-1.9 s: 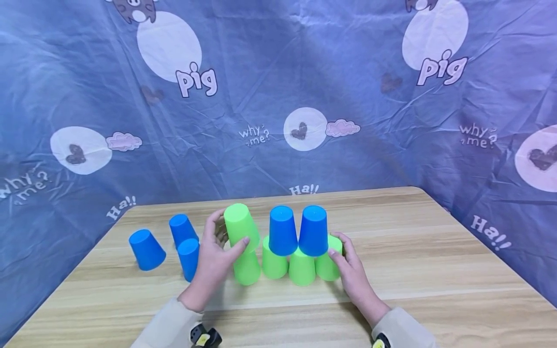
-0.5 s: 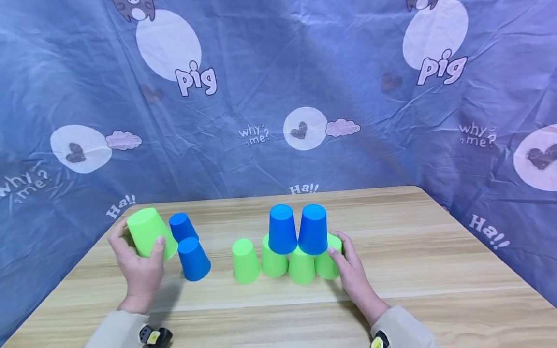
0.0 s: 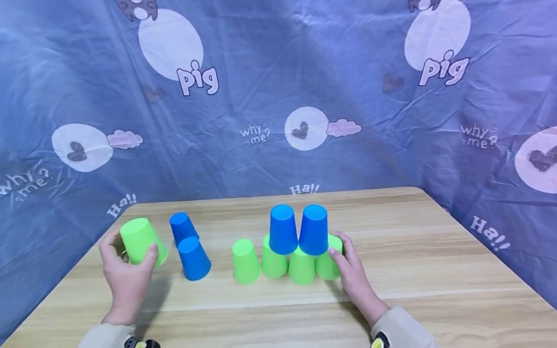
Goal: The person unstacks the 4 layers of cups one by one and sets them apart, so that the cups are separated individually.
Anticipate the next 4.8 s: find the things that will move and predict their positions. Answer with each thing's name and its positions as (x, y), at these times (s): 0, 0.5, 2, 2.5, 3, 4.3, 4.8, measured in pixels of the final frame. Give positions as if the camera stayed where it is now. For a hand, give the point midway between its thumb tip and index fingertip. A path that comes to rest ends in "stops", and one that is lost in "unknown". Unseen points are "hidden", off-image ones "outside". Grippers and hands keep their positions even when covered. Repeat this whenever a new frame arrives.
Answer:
green plastic cup: (144, 243) (151, 253) (161, 265) stops
left hand: (139, 239) (146, 250) (155, 263) (152, 254) (165, 233) (259, 225) (280, 225)

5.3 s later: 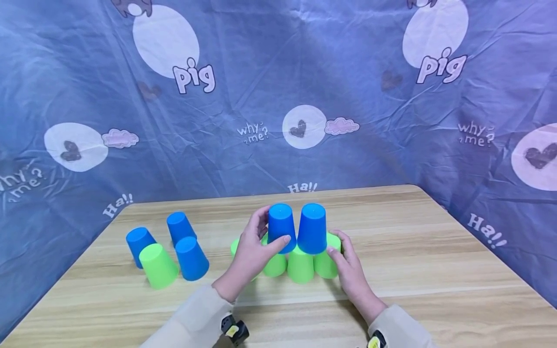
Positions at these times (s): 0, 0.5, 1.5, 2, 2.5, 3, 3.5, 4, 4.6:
blue plastic cup: (282, 228) (281, 227) (272, 221) (249, 209) (224, 205) (215, 207) (214, 214) (216, 223) (212, 226)
left hand: (285, 221) (287, 220) (277, 212) (251, 200) (225, 196) (215, 202) (215, 210) (216, 219) (213, 223)

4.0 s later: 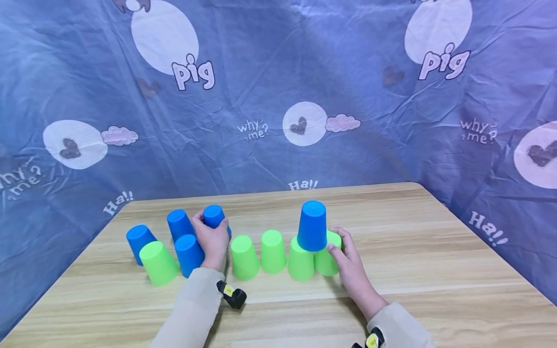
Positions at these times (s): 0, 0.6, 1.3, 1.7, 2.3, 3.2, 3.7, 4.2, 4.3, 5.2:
blue plastic cup: (312, 226) (312, 226) (312, 226) (312, 226) (312, 226) (312, 225) (312, 224) (311, 225) (310, 225) (281, 224)
left hand: (216, 216) (213, 221) (208, 211) (223, 194) (269, 197) (318, 220) (319, 220) (318, 221) (316, 222) (287, 221)

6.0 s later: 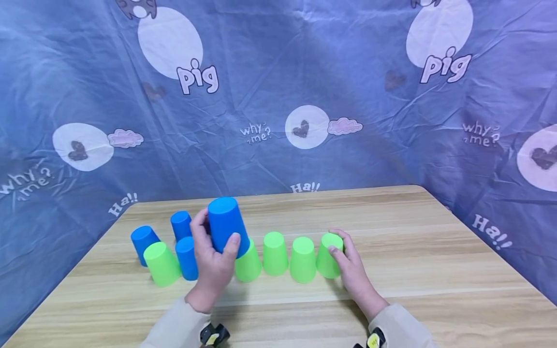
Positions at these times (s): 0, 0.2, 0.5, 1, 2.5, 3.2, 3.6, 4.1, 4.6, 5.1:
blue plastic cup: (228, 227) (205, 227) (167, 226) (117, 233) (111, 262) (131, 254) (131, 254) (130, 252) (131, 251) (127, 254)
left hand: (226, 222) (202, 222) (162, 223) (109, 229) (101, 260) (106, 266) (108, 265) (124, 255) (125, 251) (113, 249)

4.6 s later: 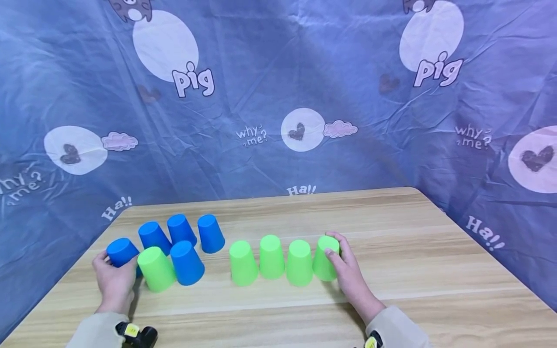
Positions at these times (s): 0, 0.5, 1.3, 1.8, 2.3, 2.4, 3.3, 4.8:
green plastic cup: (244, 263) (244, 263) (244, 263) (244, 263) (244, 264) (244, 264) (243, 260) (160, 253)
left hand: (119, 256) (106, 254) (217, 229) (244, 242) (249, 250) (249, 250) (248, 251) (154, 233)

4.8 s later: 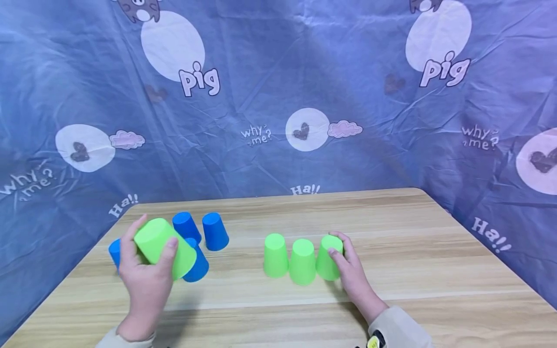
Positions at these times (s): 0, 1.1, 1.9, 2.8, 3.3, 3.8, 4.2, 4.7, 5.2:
green plastic cup: (166, 248) (119, 276) (126, 283) stops
left hand: (160, 229) (111, 260) (118, 272) (124, 242) (186, 236) (240, 242) (259, 246) (277, 250) (283, 247)

